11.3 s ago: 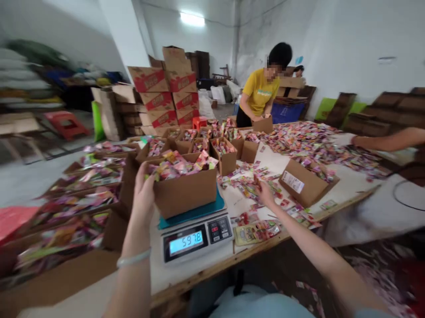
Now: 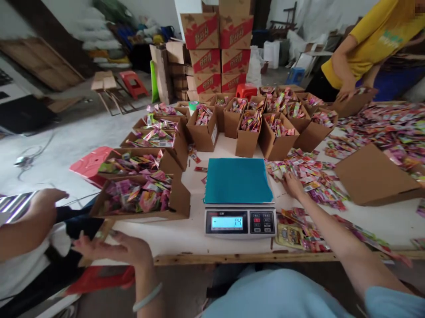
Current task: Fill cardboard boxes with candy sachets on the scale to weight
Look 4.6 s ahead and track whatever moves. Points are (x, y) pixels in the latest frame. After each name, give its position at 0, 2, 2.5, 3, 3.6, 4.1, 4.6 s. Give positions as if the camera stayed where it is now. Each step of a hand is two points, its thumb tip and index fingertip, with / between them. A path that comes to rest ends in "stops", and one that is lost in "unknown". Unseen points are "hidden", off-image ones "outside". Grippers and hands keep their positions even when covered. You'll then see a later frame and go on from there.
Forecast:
cardboard box of candy sachets: (375, 175) (393, 180) (262, 159) (253, 162) stops
handful of candy sachets: hidden hidden hidden (296, 177) (312, 177) (239, 128) (241, 140)
left hand: (116, 237)/(79, 236) (366, 163)/(347, 162) (213, 164)/(222, 161) (194, 157)/(203, 144) (198, 162)/(200, 148) (202, 136)/(199, 121) (182, 159)/(182, 148)
right hand: (280, 181)/(283, 178) outside (280, 164)/(276, 161) (286, 182)/(295, 177) (315, 171)/(312, 171) (254, 123)/(252, 119) (308, 173)/(311, 172)

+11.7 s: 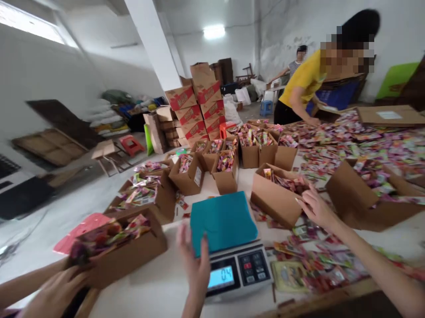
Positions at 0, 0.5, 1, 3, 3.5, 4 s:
cardboard box of candy sachets: (280, 194) (309, 200) (218, 217) (212, 218) stops
small candy sachet: hidden hidden hidden hidden (286, 232) (280, 188)
left hand: (199, 234)/(177, 222) (272, 178)/(276, 186) (179, 209)/(188, 203) (167, 227)/(173, 201) (163, 225)/(171, 201) (158, 224)/(170, 205)
right hand: (298, 202)/(301, 206) (350, 227)/(335, 219) (248, 210)/(246, 206) unknown

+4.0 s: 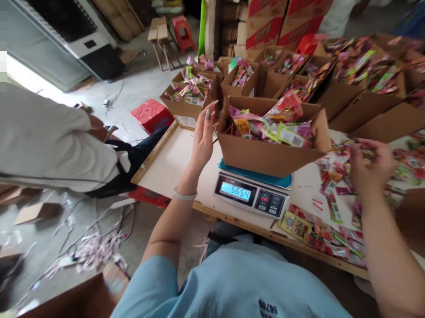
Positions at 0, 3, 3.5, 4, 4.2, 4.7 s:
cardboard box of candy sachets: (413, 221) (411, 198) (423, 205) (265, 142) (276, 139) (275, 141)
left hand: (207, 114)/(220, 102) (343, 141)/(329, 128) (403, 158)/(387, 163) (239, 137)/(240, 137) (219, 116)/(230, 115) (196, 102)/(211, 83)
right hand: (354, 147)/(357, 141) outside outside (319, 150)/(327, 156) (316, 152)/(321, 139) (310, 168)/(332, 159)

